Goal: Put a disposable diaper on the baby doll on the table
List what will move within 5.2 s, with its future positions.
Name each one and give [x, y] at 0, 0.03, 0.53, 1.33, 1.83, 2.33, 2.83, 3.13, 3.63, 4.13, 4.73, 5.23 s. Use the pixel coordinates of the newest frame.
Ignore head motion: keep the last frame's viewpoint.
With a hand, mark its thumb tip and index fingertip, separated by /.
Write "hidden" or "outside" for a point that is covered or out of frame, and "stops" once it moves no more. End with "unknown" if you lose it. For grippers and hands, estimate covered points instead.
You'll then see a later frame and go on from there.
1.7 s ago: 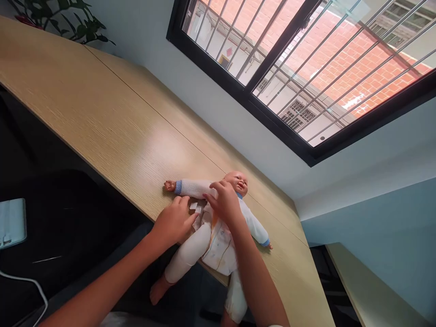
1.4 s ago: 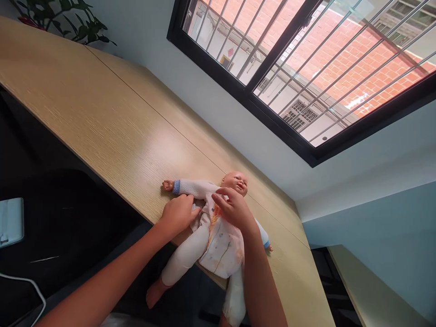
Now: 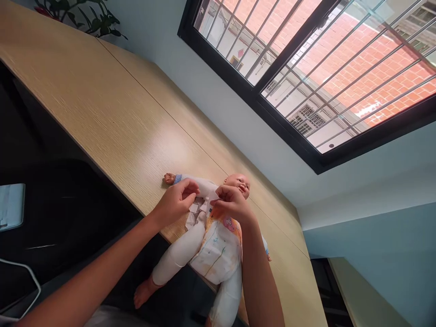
left hand: [199, 196]/[200, 191] [201, 198]/[203, 190] [215, 200]/[211, 205] [194, 207]/[192, 207] unknown
right hand: [211, 202]/[218, 201] [211, 202]/[219, 201] [212, 198]/[213, 196] [209, 198]/[207, 197] [201, 199]/[204, 202] [209, 199]/[209, 200] [216, 209]/[207, 202] [217, 201]/[214, 191] [246, 241]/[245, 233] [227, 248]/[236, 228] [231, 249]/[239, 230] [233, 246]/[238, 230]

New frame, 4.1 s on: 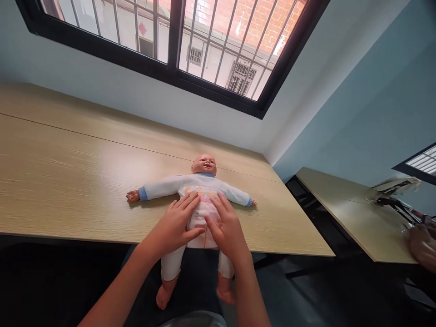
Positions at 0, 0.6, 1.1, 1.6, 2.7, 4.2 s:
left hand: [203, 225]/[204, 197] [203, 215]/[203, 194] [203, 215]/[198, 194] [201, 250]/[191, 231] [203, 218]/[197, 202] unknown
right hand: [206, 216]/[207, 198] [210, 215]/[211, 198] [212, 211]/[213, 198] [223, 242]/[222, 233] [215, 224]/[220, 205] [219, 233]/[219, 214]

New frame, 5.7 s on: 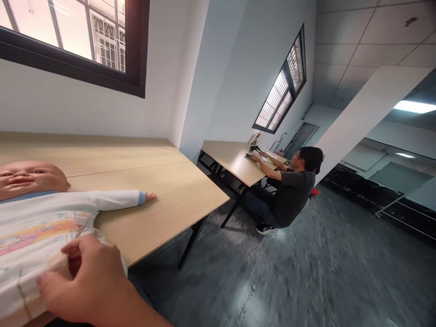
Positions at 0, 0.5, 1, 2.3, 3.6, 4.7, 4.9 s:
white disposable diaper: hidden [27, 263] [11, 276] [15, 274] [19, 276] [25, 276] [13, 280]

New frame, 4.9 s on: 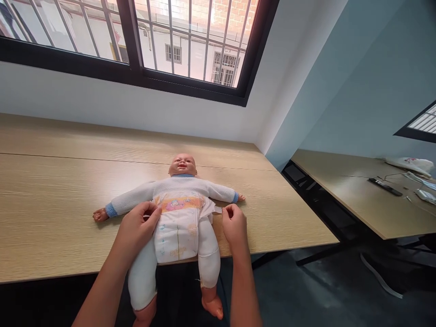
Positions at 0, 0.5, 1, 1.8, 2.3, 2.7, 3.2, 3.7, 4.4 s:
baby doll in white outfit: [178, 203] [178, 203] [178, 203] [178, 203] [178, 203] [178, 203] [178, 203] [178, 203] [179, 193]
white disposable diaper: [178, 226] [180, 225] [178, 227] [180, 224] [177, 227] [178, 226] [168, 289] [182, 286] [184, 280]
left hand: [164, 207]/[160, 213] [162, 207]/[160, 213] [161, 207]/[159, 214] [147, 205]/[146, 212] [137, 219]/[135, 220] [156, 223]/[154, 222] [152, 236]/[153, 232] [174, 291]/[192, 259] [170, 310]/[184, 313]
right hand: [223, 209]/[222, 214] [161, 234]/[165, 211] [161, 234]/[164, 213] [165, 229]/[167, 211] [177, 203]/[181, 188] [181, 199]/[185, 189] outside/[177, 317] [188, 242]/[192, 207] [195, 198]/[192, 199]

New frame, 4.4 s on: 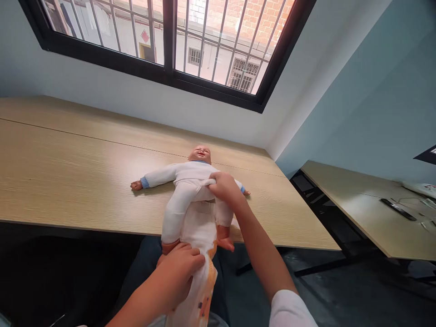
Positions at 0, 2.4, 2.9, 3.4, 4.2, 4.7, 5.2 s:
baby doll in white outfit: [197, 182] [197, 172] stops
white disposable diaper: [198, 252] [209, 279] [200, 283] [210, 287] [199, 312] [198, 294] [206, 296]
left hand: [187, 271]/[197, 277] [211, 319]/[208, 320] unknown
right hand: [212, 187]/[209, 187] [221, 252]/[220, 253] [212, 277]/[218, 277] unknown

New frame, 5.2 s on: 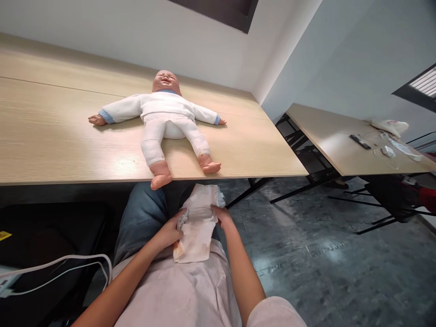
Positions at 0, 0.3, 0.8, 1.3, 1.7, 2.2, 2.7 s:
white disposable diaper: [198, 223] [199, 221] [197, 221] [192, 219] [195, 223] [211, 221] [209, 216]
left hand: [179, 235]/[187, 210] [191, 214]/[183, 196] [180, 190]/[187, 192] [162, 198]/[170, 201] [123, 180]/[119, 177] [156, 156]/[171, 139] [182, 167]/[215, 154]
right hand: [212, 205]/[212, 206] [214, 204]/[214, 201] [214, 198]/[212, 195] [205, 206]/[206, 192] [214, 205]/[211, 191] [221, 203]/[217, 191] [223, 203]/[216, 189]

